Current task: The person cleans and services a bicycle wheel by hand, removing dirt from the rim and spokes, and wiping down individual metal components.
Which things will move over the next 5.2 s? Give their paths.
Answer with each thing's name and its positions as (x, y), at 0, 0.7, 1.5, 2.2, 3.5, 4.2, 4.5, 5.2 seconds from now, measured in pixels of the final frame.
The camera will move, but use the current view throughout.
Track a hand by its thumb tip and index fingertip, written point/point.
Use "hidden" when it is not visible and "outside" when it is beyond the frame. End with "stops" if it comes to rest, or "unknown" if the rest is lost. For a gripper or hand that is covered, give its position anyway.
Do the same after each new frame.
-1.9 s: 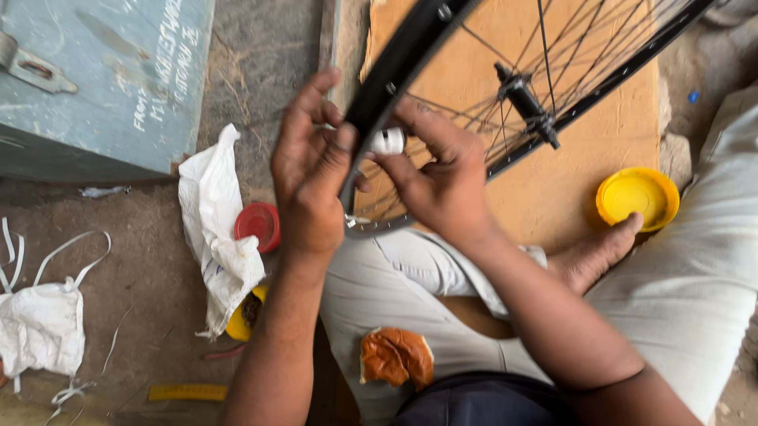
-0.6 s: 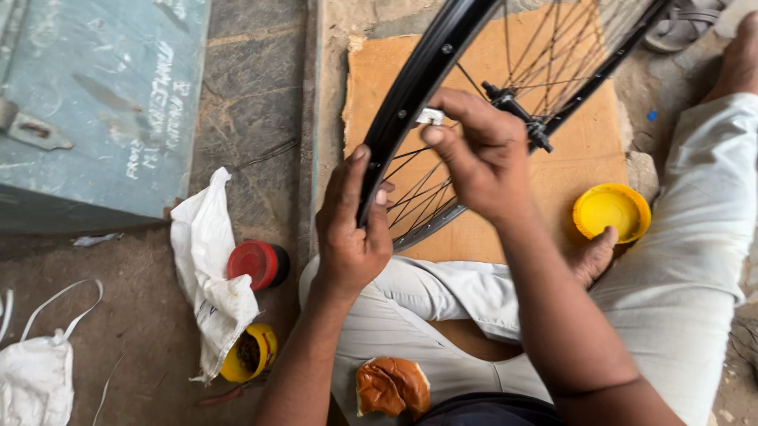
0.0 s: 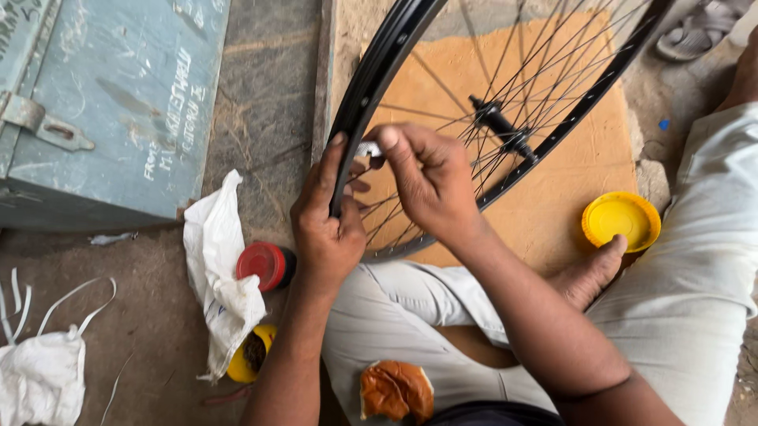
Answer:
left hand: (345, 189)/(338, 130) (342, 196)/(335, 135) (341, 193)/(339, 136) (344, 187)/(339, 127) (355, 193)/(344, 143) (346, 194)/(341, 147) (346, 190)/(340, 144) (338, 188)/(330, 141)
right hand: (382, 143)/(373, 140) (364, 185)/(368, 133) (364, 166)/(371, 128) (370, 170)/(375, 129) (373, 153)/(369, 123) (367, 158)/(367, 119) (367, 154)/(366, 113) (358, 171)/(357, 121)

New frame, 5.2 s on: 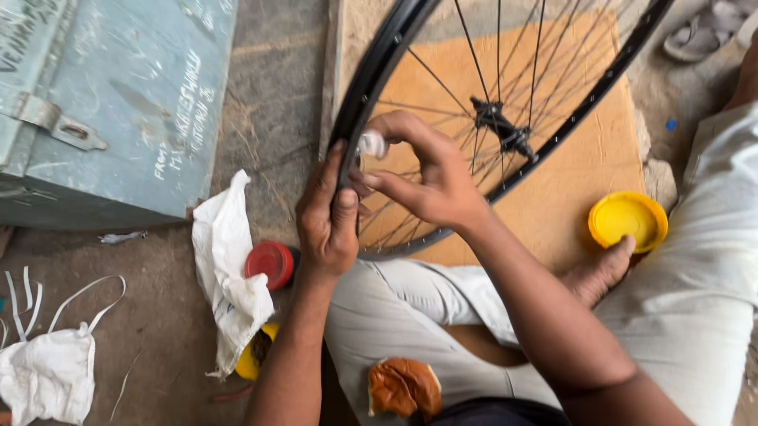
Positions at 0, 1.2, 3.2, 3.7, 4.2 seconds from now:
black spoked bicycle wheel: (502, 128) (493, 145) hidden hidden (473, 124)
left hand: (349, 189)/(342, 143) (364, 169)/(363, 150) unknown
right hand: (369, 172)/(369, 124) (381, 166)/(384, 158) (479, 398)/(478, 410) (401, 351)/(395, 319) (446, 247)/(450, 243)

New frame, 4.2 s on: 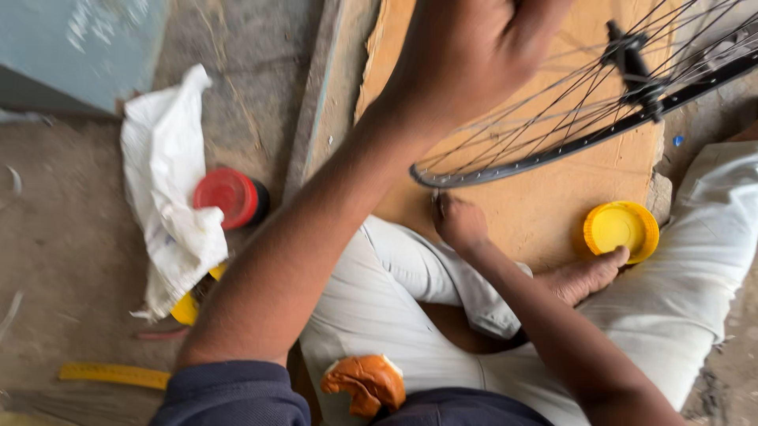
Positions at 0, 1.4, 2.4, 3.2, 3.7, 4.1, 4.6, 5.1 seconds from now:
black spoked bicycle wheel: (634, 71) (708, 84) (736, 70) (712, 50) (658, 79) (644, 80) (657, 75) (662, 80)
round silver spoke wrench: hidden (541, 117) (520, 86) (593, 65) (465, 70) (465, 79) (457, 69) (474, 64)
left hand: outside/(539, 9) (470, 118)/(495, 84) (470, 115)/(492, 64) (468, 136)/(473, 63) (402, 140)/(430, 63) (399, 131)/(432, 49) (391, 128)/(431, 46) (399, 124)/(444, 42)
right hand: (437, 209)/(442, 205) (559, 119)/(563, 83) (512, 129)/(550, 64) (539, 100)/(619, 63) (481, 84)/(457, 60) (452, 105)/(486, 30) (441, 105)/(465, 51) (468, 90)/(492, 33)

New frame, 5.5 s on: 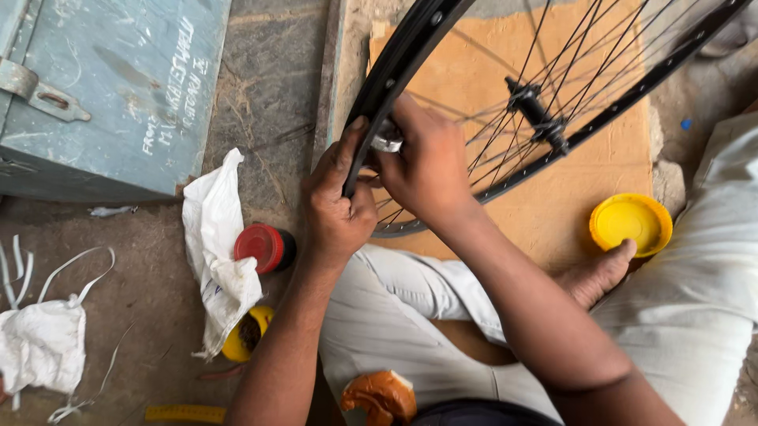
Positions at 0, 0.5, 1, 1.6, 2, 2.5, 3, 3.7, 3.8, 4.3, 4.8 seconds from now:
black spoked bicycle wheel: (535, 114) (540, 117) (538, 117) (546, 125) (559, 120) (536, 118) (530, 117) (522, 115) (529, 117) (531, 104) (516, 123)
round silver spoke wrench: (386, 140) (398, 138) (413, 121) (409, 156) (405, 144) (388, 141) (378, 141) (375, 140) (379, 147) (435, 113) (369, 135)
left hand: (348, 178)/(351, 120) (358, 177)/(367, 118) (378, 175)/(369, 124) (368, 178)/(376, 132) (362, 173)/(360, 126) (359, 170)/(357, 120) (352, 175)/(348, 127) (347, 175)/(345, 120) (348, 176)/(346, 121) (375, 179)/(353, 134) (348, 184)/(344, 125)
right hand: (376, 146)/(384, 113) (387, 139)/(404, 117) (417, 126)/(410, 100) (419, 162)/(423, 140) (392, 162)/(407, 114) (384, 149)/(388, 107) (377, 170)/(384, 128) (371, 166)/(384, 113) (375, 146)/(381, 113) (415, 151)/(431, 128) (377, 146)/(372, 135)

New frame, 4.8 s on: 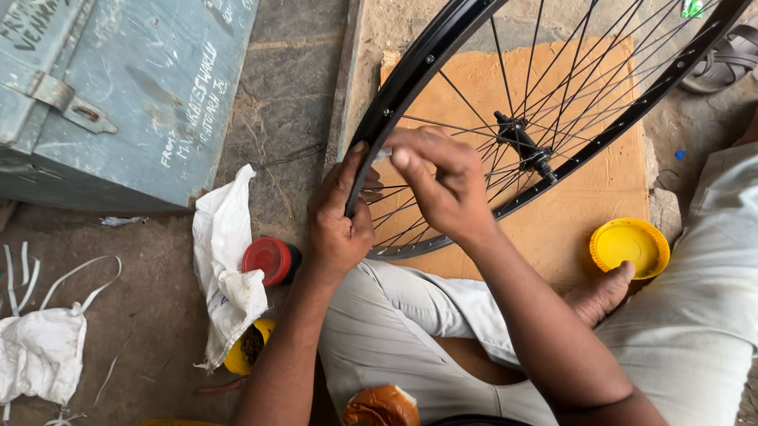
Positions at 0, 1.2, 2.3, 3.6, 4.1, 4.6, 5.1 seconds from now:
black spoked bicycle wheel: (523, 144) (514, 148) (530, 150) (545, 149) (537, 156) (540, 158) (548, 157)
round silver spoke wrench: (384, 153) (371, 160) (396, 145) (393, 191) (388, 192) (396, 196) (394, 195)
left hand: (362, 198)/(361, 143) (353, 192)/(350, 144) (367, 190)/(365, 136) (368, 179)/(370, 149) (365, 181)/(343, 143) (366, 183)/(339, 144) (370, 178)/(340, 139)
right hand: (391, 164)/(386, 153) (371, 168)/(377, 135) (385, 171)/(405, 152) (386, 193)/(395, 166) (383, 214)/(389, 173) (396, 206)/(402, 170) (386, 213)/(397, 172)

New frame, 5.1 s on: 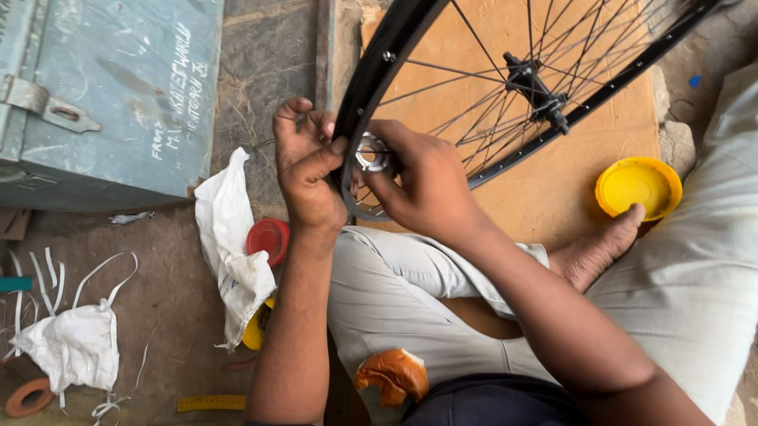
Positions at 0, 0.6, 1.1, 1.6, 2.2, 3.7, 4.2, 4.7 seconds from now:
black spoked bicycle wheel: (535, 91) (531, 86) (537, 89) (545, 91) (542, 97) (470, 97) (548, 76) (547, 74)
round silver spoke wrench: (372, 153) (377, 150) (384, 145) (407, 127) (398, 138) (414, 130) (403, 123) (386, 106)
left hand: (344, 137)/(308, 98) (348, 134)/(312, 97) (347, 130)/(312, 94) (364, 128)/(369, 119) (351, 134)/(347, 134) (387, 150)/(383, 111) (362, 147)/(367, 114) (350, 141)/(354, 105)
right hand: (366, 173)/(372, 127) (378, 163)/(375, 121) (385, 161)/(385, 119) (398, 145)/(406, 122) (397, 146)/(392, 122) (416, 148)/(412, 123) (398, 126)/(394, 100) (383, 136)/(389, 79)

